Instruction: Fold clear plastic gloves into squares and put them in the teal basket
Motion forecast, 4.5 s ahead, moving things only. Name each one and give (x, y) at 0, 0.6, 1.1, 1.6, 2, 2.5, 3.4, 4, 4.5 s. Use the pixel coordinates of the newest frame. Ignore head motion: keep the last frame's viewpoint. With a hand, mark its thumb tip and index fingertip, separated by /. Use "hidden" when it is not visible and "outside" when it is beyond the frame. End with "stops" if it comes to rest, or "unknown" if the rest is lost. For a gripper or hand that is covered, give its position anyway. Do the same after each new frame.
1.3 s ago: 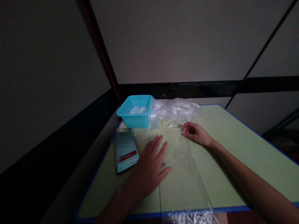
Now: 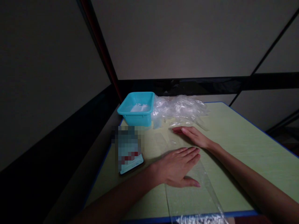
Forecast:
clear plastic glove: (187, 169) (186, 169) (187, 169) (186, 170) (186, 170) (187, 171) (189, 176) (187, 177) (185, 173)
right hand: (181, 130)/(173, 130) (182, 138)/(172, 133) (177, 146)/(167, 141) (177, 144)/(168, 136) (179, 140)/(169, 133) (186, 133)/(174, 127) (198, 132)/(186, 141) (199, 144)/(192, 153) (195, 147)/(191, 156)

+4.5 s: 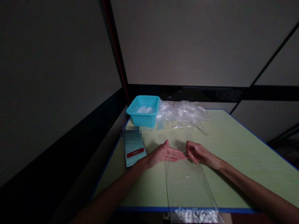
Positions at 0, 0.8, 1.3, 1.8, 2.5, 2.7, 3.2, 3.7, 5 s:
clear plastic glove: (184, 168) (185, 171) (183, 172) (186, 175) (186, 172) (186, 171) (185, 169) (186, 171) (186, 177)
left hand: (167, 137)/(185, 157) (175, 170)/(183, 153) outside/(184, 180) (180, 210)/(186, 180) (173, 193)/(184, 186) (175, 194)/(185, 187) (174, 192)/(185, 185) (173, 191)/(185, 183) (174, 203)/(189, 198)
right hand: (194, 146)/(190, 155) (222, 217)/(200, 175) (210, 210)/(192, 185) (209, 215)/(192, 182) (213, 192)/(196, 182) (212, 186)/(195, 177) (209, 178)/(194, 171) (209, 177)/(195, 171) (209, 187)/(195, 179)

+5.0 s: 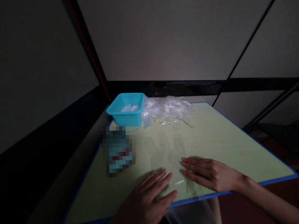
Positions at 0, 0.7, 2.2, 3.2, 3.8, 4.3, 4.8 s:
clear plastic glove: (174, 173) (177, 167) (168, 149) (165, 150) stops
left hand: (163, 202)/(177, 194) (162, 178)/(173, 171) (149, 147)/(145, 133) (153, 169)/(153, 152) stops
right hand: (196, 178)/(183, 173) (195, 172)/(182, 166) (186, 152)/(186, 137) (180, 152)/(181, 140) (178, 149)/(177, 138) (178, 148)/(177, 139) (182, 150)/(183, 140)

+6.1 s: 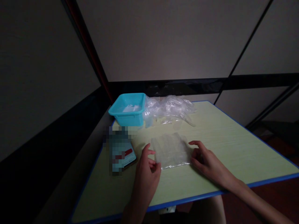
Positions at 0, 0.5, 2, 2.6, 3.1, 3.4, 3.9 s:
left hand: (157, 163)/(150, 145) (156, 145)/(150, 131) (157, 140)/(156, 130) (158, 138)/(158, 134) (158, 135)/(156, 130) (157, 134)/(155, 129) (162, 136)/(158, 129)
right hand: (193, 159)/(188, 146) (183, 135)/(181, 131) (183, 136)/(180, 131) (183, 136)/(180, 133) (170, 132)/(164, 124) (163, 136)/(157, 125) (161, 135)/(159, 125)

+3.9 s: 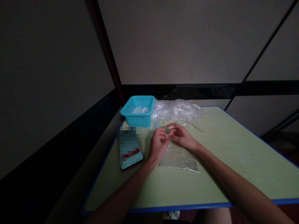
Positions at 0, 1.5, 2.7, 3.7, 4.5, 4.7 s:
left hand: (170, 138)/(165, 131) (167, 136)/(169, 136) (170, 140)/(173, 136) (169, 138)/(172, 138) (161, 161)/(154, 144) (161, 161)/(152, 143)
right hand: (169, 137)/(167, 128) (171, 136)/(172, 124) (171, 134)/(172, 124) (170, 135)/(170, 122) (167, 134)/(167, 125) (164, 136)/(164, 126)

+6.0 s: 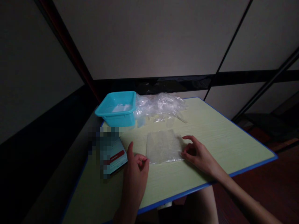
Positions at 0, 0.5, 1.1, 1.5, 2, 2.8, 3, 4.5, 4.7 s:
left hand: (148, 158)/(136, 142) (148, 159)/(130, 141) (147, 163)/(136, 144) (147, 163)/(137, 144) (146, 163)/(137, 144) (156, 184)/(154, 157) (155, 183)/(154, 157) (193, 191)/(189, 162) (192, 191)/(189, 162)
right hand: (183, 153)/(182, 140) (185, 156)/(186, 140) (187, 160)/(185, 143) (177, 193)/(170, 160) (179, 198)/(170, 161) (184, 188)/(178, 155) (185, 187)/(179, 155) (174, 132)/(174, 125) (173, 133)/(173, 125)

